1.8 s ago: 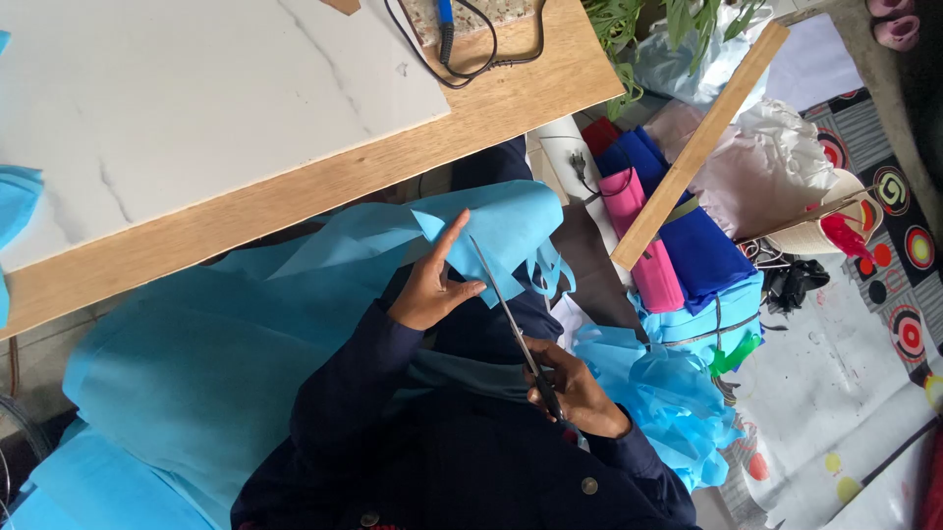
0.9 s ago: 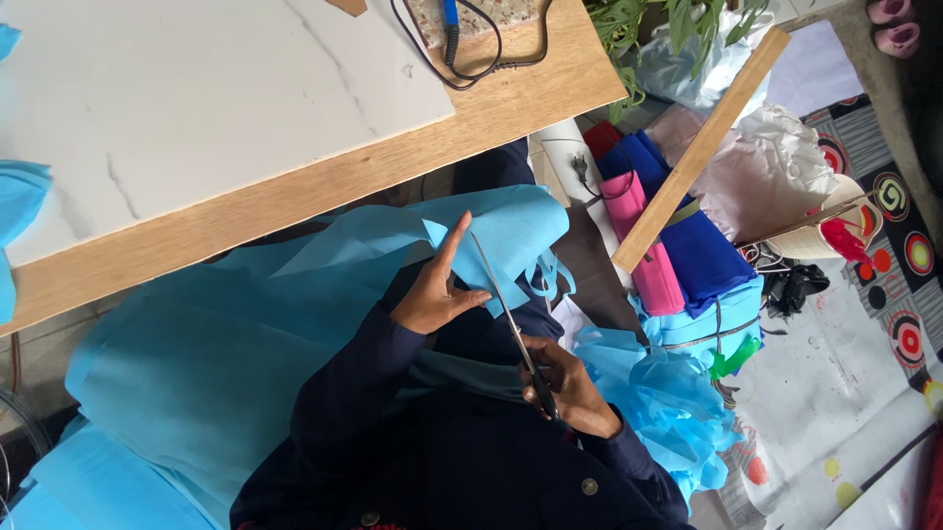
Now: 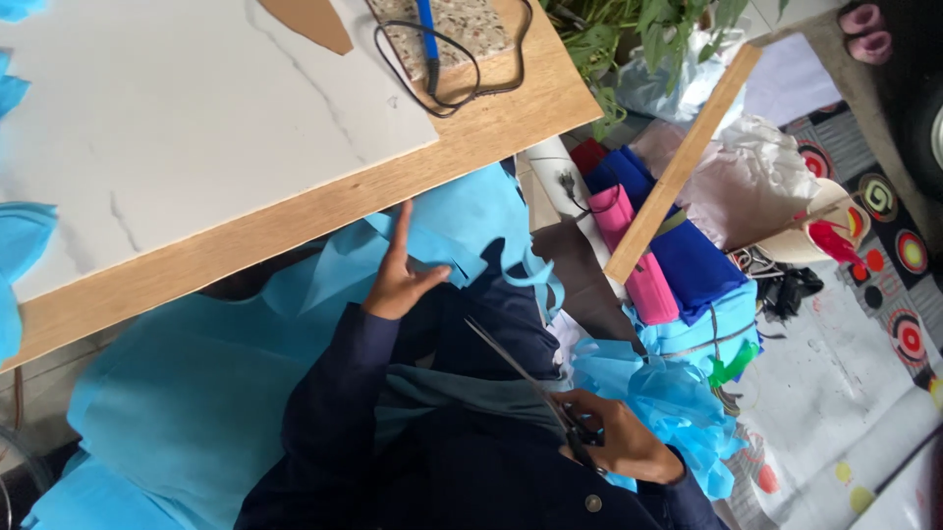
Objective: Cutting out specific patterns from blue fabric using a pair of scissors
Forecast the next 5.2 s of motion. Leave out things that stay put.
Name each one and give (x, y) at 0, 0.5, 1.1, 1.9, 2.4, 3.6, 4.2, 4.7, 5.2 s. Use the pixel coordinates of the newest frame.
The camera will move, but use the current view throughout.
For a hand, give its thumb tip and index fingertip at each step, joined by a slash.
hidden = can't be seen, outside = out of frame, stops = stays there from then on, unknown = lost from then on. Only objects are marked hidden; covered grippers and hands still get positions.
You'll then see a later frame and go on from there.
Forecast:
black-handled scissors: (545, 395) (515, 326) (499, 305) stops
large light blue fabric sheet: (324, 302) (334, 288) (327, 314) (297, 328) (295, 334) (275, 345) (287, 345) (287, 344) (298, 333)
left hand: (447, 267)/(409, 201) (475, 264)/(431, 197) (494, 293)/(447, 223) (429, 303)/(402, 300) (417, 288)/(403, 266) (391, 279)/(395, 277) (415, 284)/(385, 258) (430, 294)/(385, 254) (434, 304)/(385, 258)
right hand: (562, 450)/(545, 399) (494, 370)/(515, 328) (492, 297)/(488, 299) (486, 297)/(484, 309) (482, 309)/(481, 320) (457, 319)/(479, 344) (458, 315)/(463, 334) (455, 320)/(455, 325) (487, 328)/(483, 325)

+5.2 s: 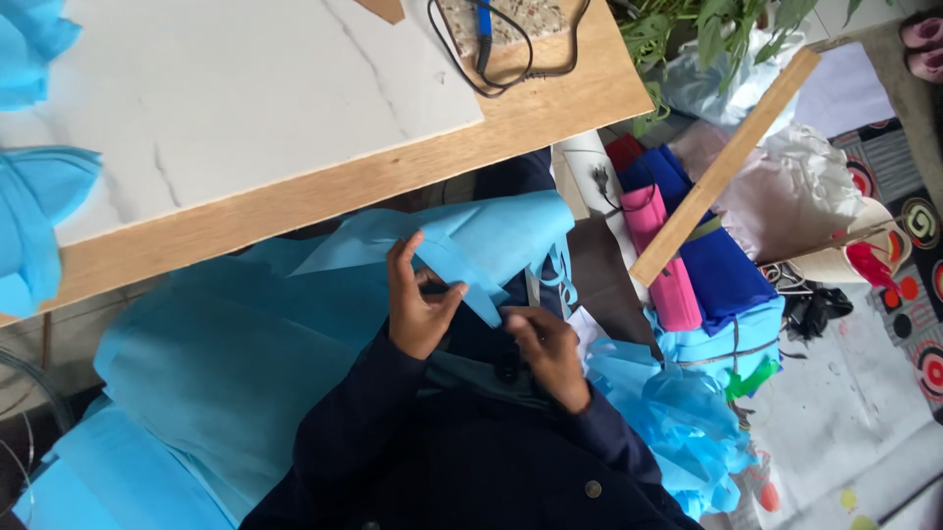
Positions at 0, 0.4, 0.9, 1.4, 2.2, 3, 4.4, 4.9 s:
black-handled scissors: (532, 302) (534, 334) (598, 355) (531, 383) (491, 343) (489, 345) (489, 345) (482, 348)
large light blue fabric sheet: (324, 302) (326, 310) (297, 310) (304, 305) (301, 311) (297, 318) (288, 318) (281, 324)
left hand: (460, 286)/(417, 235) (453, 280)/(409, 230) (426, 264)/(394, 221) (423, 264)/(388, 220) (445, 285)/(411, 229) (454, 294)/(420, 234) (439, 284)/(422, 238) (428, 279)/(420, 250)
right hand: (513, 315)/(508, 312) (514, 361)/(538, 339) (616, 418)/(610, 364) (556, 442)/(525, 390) (494, 385)/(480, 344) (494, 393)/(485, 339) (499, 411)/(492, 344) (498, 412)/(486, 349)

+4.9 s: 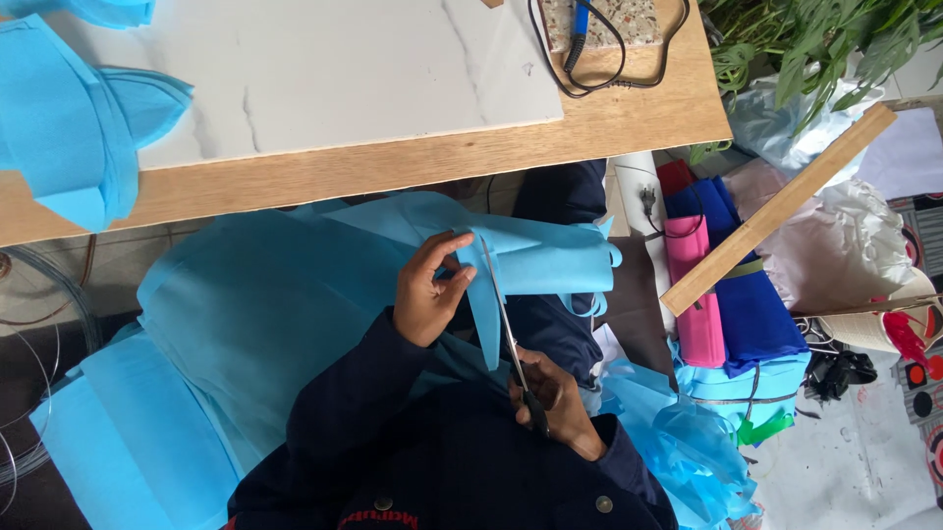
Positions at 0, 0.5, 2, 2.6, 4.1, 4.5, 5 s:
black-handled scissors: (513, 347) (515, 349) (514, 352) (508, 348) (493, 341) (491, 341) (483, 342)
left hand: (474, 270)/(470, 239) (480, 276)/(469, 233) (480, 300)/(470, 237) (471, 291)/(469, 296) (461, 317)/(464, 302) (455, 322)/(460, 306) (448, 339)/(456, 320)
right hand: (518, 414)/(513, 349) (517, 407)/(512, 346) (517, 421)/(511, 351) (509, 414)/(505, 346) (505, 413)/(491, 343) (503, 417)/(491, 343) (509, 419)/(482, 348)

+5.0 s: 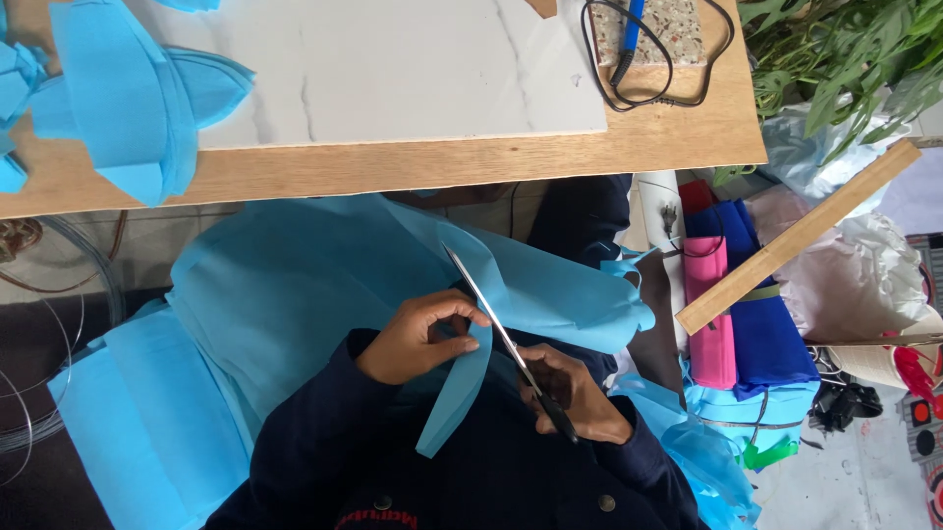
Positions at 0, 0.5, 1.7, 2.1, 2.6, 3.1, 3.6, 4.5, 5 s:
black-handled scissors: (513, 350) (513, 349) (524, 366) (527, 368) (525, 368) (605, 361) (603, 329) (671, 328) (671, 328)
large light blue fabric sheet: (354, 280) (357, 279) (377, 284) (379, 283) (384, 293) stops
blue fabric petal cutout: hidden hidden (421, 420) (410, 421) (406, 421) (440, 351) (486, 264) (500, 265) (497, 272)
left hand: (479, 344)/(488, 327) (476, 350)/(486, 330) (454, 378)/(475, 358) (450, 380)/(468, 361) (447, 381)/(465, 363) (444, 314)/(451, 289) (491, 274)/(454, 218) (503, 279)/(460, 226) (479, 261)/(463, 227)
right hand: (537, 428)/(509, 355) (535, 431)/(507, 358) (555, 438)/(501, 368) (562, 442)/(502, 372) (557, 442)/(501, 373) (580, 428)/(572, 346) (568, 372)/(593, 329) (573, 319)/(552, 279) (514, 307)/(519, 319)

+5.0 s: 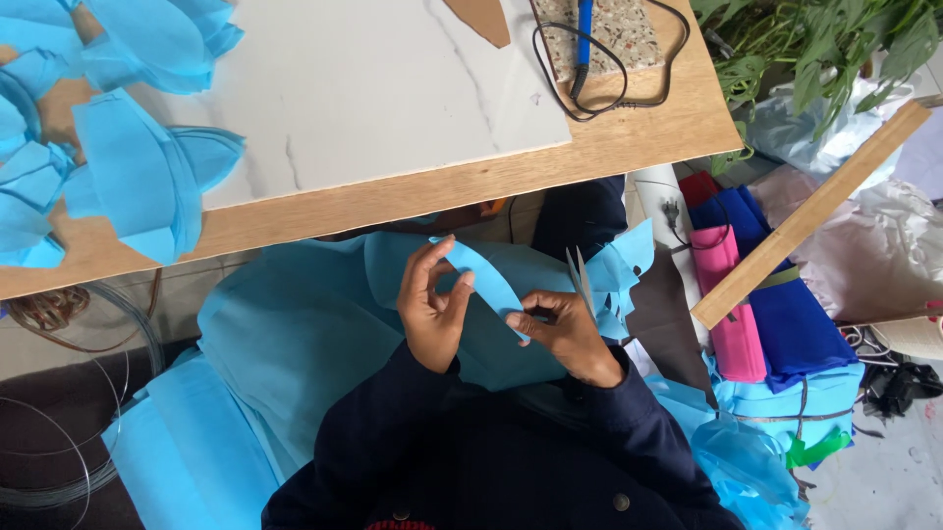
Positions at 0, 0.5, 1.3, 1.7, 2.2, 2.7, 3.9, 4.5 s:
blue fabric petal cutout: (485, 284) (477, 285) (397, 252) (348, 152) (354, 142) (382, 152) (357, 48) outside
blue fabric petal cutout: hidden hidden (516, 257) (515, 178) (437, 67) (458, 87) stops
left hand: (465, 276)/(446, 245) (451, 276)/(400, 253) (380, 246)/(423, 229) (319, 65)/(328, 60) (318, 80)/(332, 63) (343, 106)/(390, 63) (323, 14)/outside (347, 14)/outside
right hand: (506, 315)/(513, 326) (499, 321)/(516, 290) (526, 308)/(538, 309) (531, 213)/(548, 217) (443, 125)/(448, 103) (388, 161)/(392, 162) (504, 283)/(504, 217) (541, 313)/(533, 263)

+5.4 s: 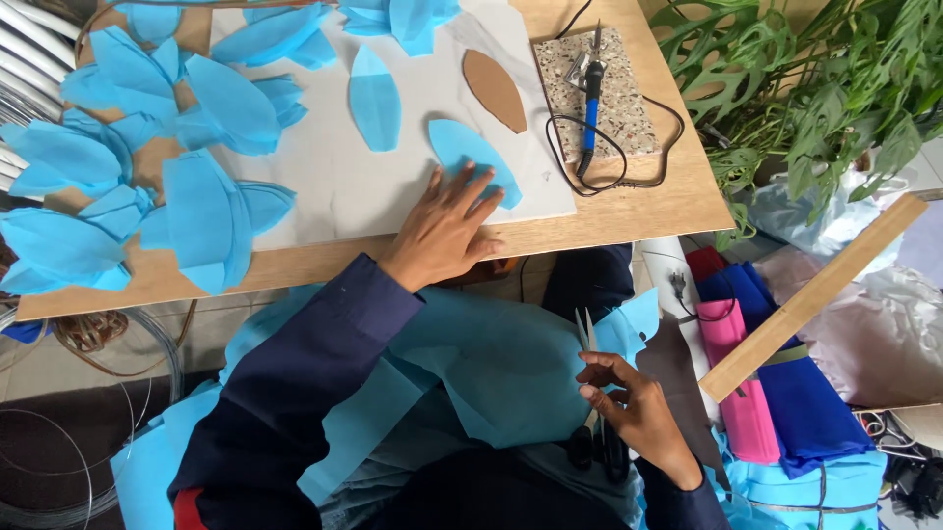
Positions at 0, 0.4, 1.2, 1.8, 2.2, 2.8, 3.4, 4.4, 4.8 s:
black-handled scissors: (597, 409) (597, 409) (630, 388) (667, 407) (713, 332) stops
large light blue fabric sheet: (435, 368) (435, 368) (424, 354) (421, 339) (431, 328) (438, 319) (462, 335) (447, 350) (455, 344)
left hand: (502, 245)/(500, 194) (495, 243)/(501, 187) (455, 405)/(485, 373) (509, 377)/(502, 372) (560, 313)/(565, 309) (507, 314)/(514, 310) (429, 347)/(441, 344) (427, 339)/(428, 338) (459, 321)/(442, 323)
right hand: (582, 391)/(579, 357) (620, 384)/(614, 366) (612, 445)/(634, 408) (637, 439)/(653, 429) (645, 389)/(678, 381) (738, 315)/(721, 280) (652, 420)/(641, 414) (626, 431)/(633, 440) (624, 427)/(632, 442)

